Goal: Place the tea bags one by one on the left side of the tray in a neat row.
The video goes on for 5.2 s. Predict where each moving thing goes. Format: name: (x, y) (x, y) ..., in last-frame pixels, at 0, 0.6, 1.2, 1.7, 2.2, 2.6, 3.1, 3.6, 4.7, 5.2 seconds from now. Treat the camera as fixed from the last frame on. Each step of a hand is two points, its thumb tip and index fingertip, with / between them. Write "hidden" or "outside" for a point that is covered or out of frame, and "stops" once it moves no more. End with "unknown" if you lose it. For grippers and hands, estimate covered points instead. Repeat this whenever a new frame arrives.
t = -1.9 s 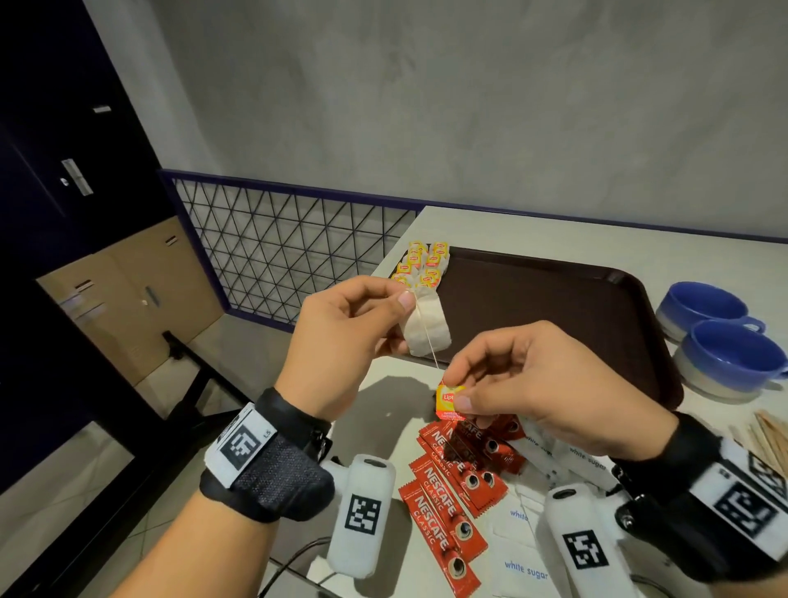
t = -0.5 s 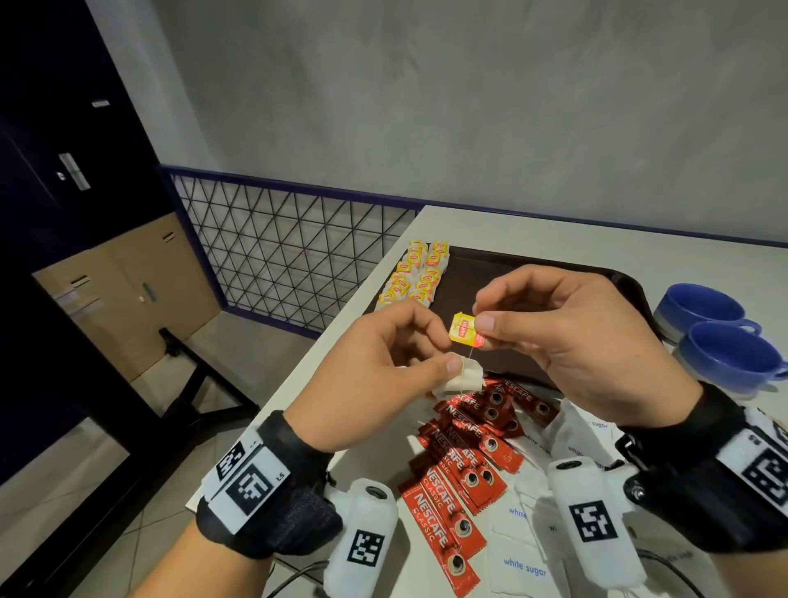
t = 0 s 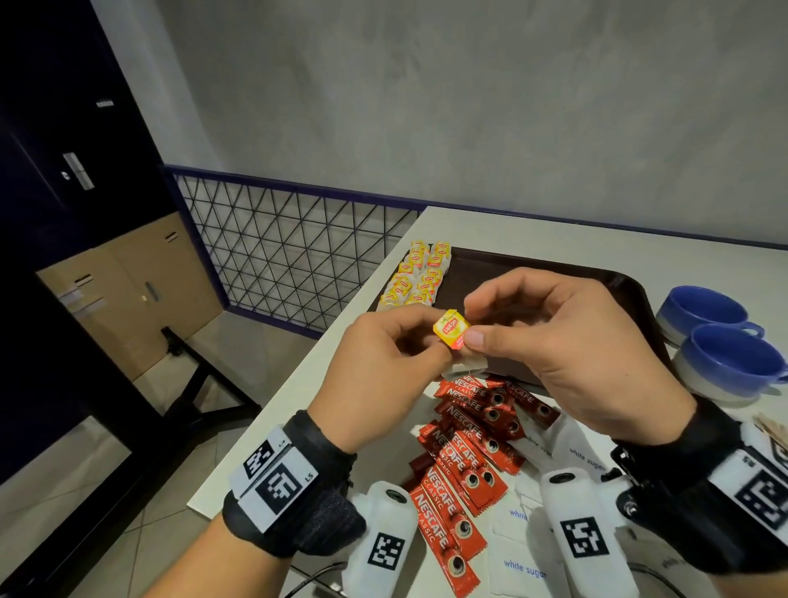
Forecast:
tea bag with yellow tag: (463, 358) (455, 351) (462, 365) (458, 366) (458, 362) (454, 360) (454, 358) (456, 368) (457, 396) (479, 439)
left hand: (449, 339)/(466, 333) (455, 338)/(459, 342) (448, 344)/(461, 337) (442, 336)/(446, 343) (445, 329)/(449, 339) (435, 326)/(436, 340) (442, 319)/(440, 336) (440, 333)/(441, 346) (431, 309)/(426, 319) (434, 318)/(433, 322)
right hand: (472, 340)/(470, 308) (460, 348)/(448, 318) (475, 345)/(468, 321) (479, 325)/(474, 307) (458, 340)/(464, 307) (468, 334)/(471, 308) (470, 332)/(479, 321) (471, 332)/(472, 306) (460, 343)/(457, 323) (475, 339)/(473, 343)

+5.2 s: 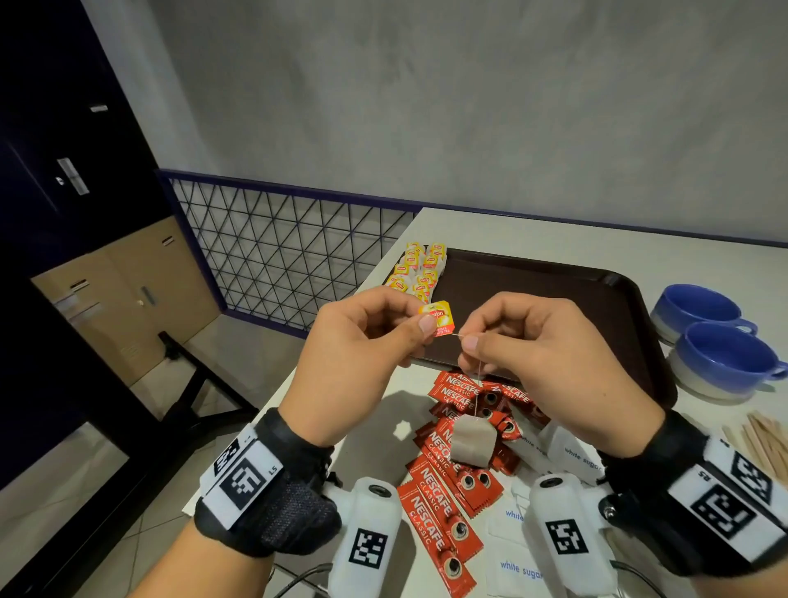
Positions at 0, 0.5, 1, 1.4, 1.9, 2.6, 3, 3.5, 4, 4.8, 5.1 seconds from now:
tea bag with yellow tag: (473, 440) (474, 407) (471, 409) (456, 417) (441, 440) (454, 418) (465, 402) (445, 395) (435, 372) (413, 331) (419, 348)
left hand: (427, 320)/(427, 324) (443, 327)/(443, 324) (439, 333)/(443, 316) (426, 326)/(428, 304) (436, 329)/(431, 311) (462, 356)/(460, 351) (460, 395)/(460, 395) (446, 394)/(447, 369) (436, 372)/(429, 361) (404, 313)/(390, 311) (418, 333)/(407, 315)
right hand: (468, 341)/(466, 344) (464, 337)/(459, 334) (460, 338)/(457, 338) (472, 335)/(470, 336) (470, 332)/(468, 330) (485, 309)/(476, 303) (503, 272)/(511, 264) (528, 265)/(519, 234) (522, 296)/(511, 268) (433, 410)/(416, 404) (446, 374)/(436, 357)

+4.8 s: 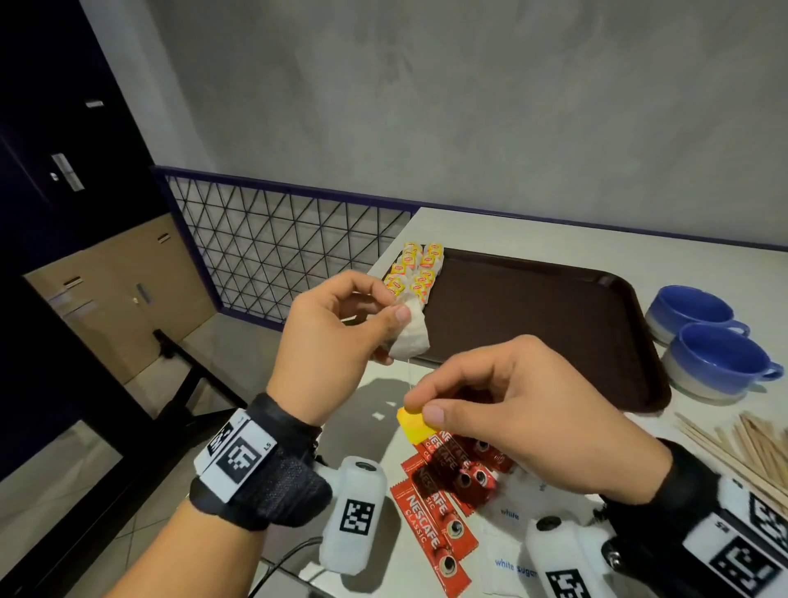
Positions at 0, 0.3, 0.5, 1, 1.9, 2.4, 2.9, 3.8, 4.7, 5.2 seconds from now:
tea bag with yellow tag: (410, 329) (416, 347) (437, 365) (449, 356) (409, 307) (405, 325) (404, 325) (405, 325) (398, 327) (397, 323)
left hand: (401, 311)/(387, 309) (414, 332)/(404, 314) (434, 346)/(429, 337) (435, 340)/(438, 321) (356, 317)/(356, 312) (385, 354)/(383, 333) (401, 368)/(406, 338) (399, 359)/(400, 335) (389, 347)/(383, 314) (375, 345)/(386, 311)
right hand: (429, 408)/(412, 402) (442, 372)/(432, 356) (450, 336)/(443, 325) (465, 321)/(460, 314) (413, 293)/(421, 291) (406, 315)/(416, 312) (403, 325)/(409, 315) (412, 314)/(420, 302) (403, 351)/(425, 351) (434, 304)/(440, 312)

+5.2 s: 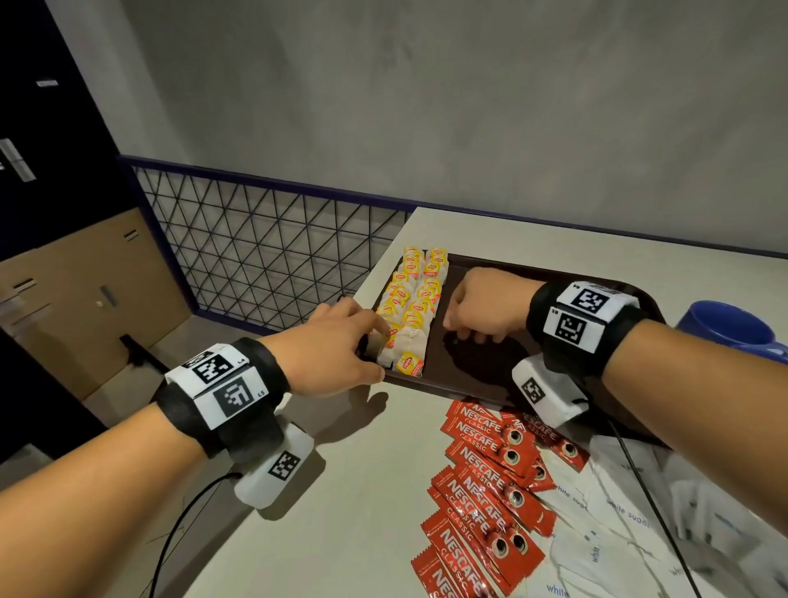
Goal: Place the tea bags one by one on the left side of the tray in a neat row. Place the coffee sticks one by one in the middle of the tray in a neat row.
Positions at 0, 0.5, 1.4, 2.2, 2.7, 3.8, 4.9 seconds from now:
left hand: (383, 373)/(393, 331) (399, 354)/(382, 302) (395, 344)/(385, 302) (394, 344)/(389, 303) (388, 350)/(383, 301) (411, 437)/(432, 380) (461, 573)/(538, 450)
right hand: (448, 323)/(454, 331) (445, 332)/(449, 331) (462, 311)/(460, 307) (462, 299)/(457, 295) (460, 296)/(462, 297) (466, 357)/(471, 367) (548, 477)/(566, 470)

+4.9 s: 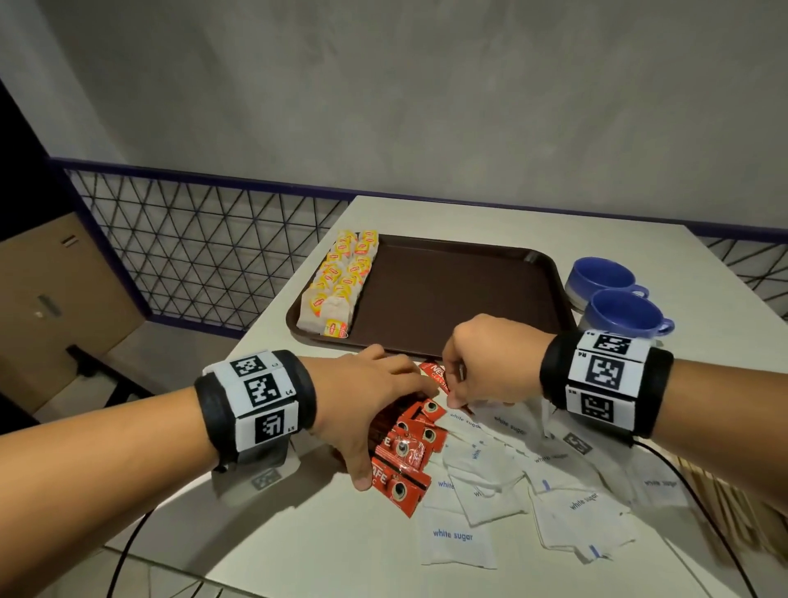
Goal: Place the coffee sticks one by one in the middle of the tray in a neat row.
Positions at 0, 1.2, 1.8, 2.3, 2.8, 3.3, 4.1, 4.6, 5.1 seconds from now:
bunch of red coffee sticks: (406, 444) (409, 409) (393, 336) (401, 333) (420, 339) (417, 367) (380, 302) (400, 313) (405, 353)
red Nescafe coffee stick: hidden (467, 352) (461, 350) (434, 342) (459, 336) hidden hidden hidden hidden
left hand: (369, 483)/(438, 384) (390, 442)/(397, 410) (386, 381)/(399, 365) (441, 334)/(453, 349) (463, 363)/(460, 368) (454, 358)/(458, 345) (410, 259)/(410, 263) (422, 285)/(435, 268) (436, 351)/(442, 335)
right hand: (444, 403)/(459, 396) (467, 377)/(458, 354) (457, 376)/(452, 360) (425, 373)/(437, 358) (433, 279)/(422, 225) (399, 278)/(378, 297) (426, 381)/(430, 349) (429, 354)/(432, 340) (421, 280)/(395, 261)

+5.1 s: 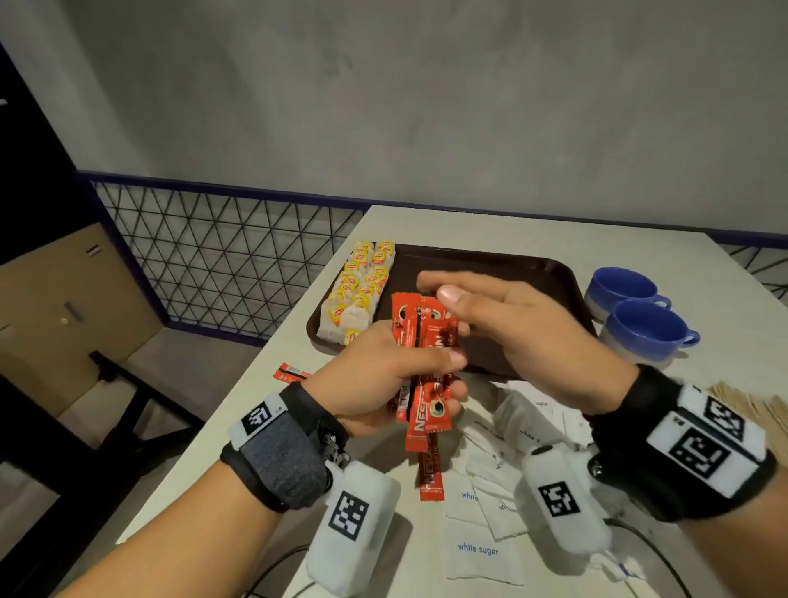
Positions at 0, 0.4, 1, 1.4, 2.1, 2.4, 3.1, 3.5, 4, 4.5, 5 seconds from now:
bunch of red coffee sticks: (425, 364) (304, 326) (317, 363) (321, 376) (401, 305) (426, 310) (364, 279) (374, 294) (361, 295) (355, 288) (355, 289)
red Nescafe coffee stick: (430, 466) (430, 466) (424, 458) (417, 433) (494, 291) (497, 298) (447, 220) (420, 241) (410, 246) (414, 256) (409, 255)
red Nescafe coffee stick: (293, 375) (293, 375) (293, 375) (300, 408) hidden hidden hidden hidden hidden hidden hidden
left hand: (459, 363)/(465, 347) (347, 324)/(336, 332) (299, 398)/(299, 378) (314, 410)/(311, 388) (439, 282)/(435, 278) (466, 296)/(458, 296) (381, 247)/(389, 261) (397, 257)/(397, 272) (384, 262)/(383, 273) (369, 253)/(377, 268) (374, 255)/(382, 267)
right hand: (446, 293)/(418, 274) (420, 361)/(413, 354) (429, 443)/(396, 425) (430, 410)/(418, 409) (521, 312)/(517, 292) (523, 303)/(526, 293) (472, 223)/(468, 219) (439, 248)/(438, 246) (433, 252)/(432, 250) (430, 253)/(439, 251) (418, 262)/(430, 256)

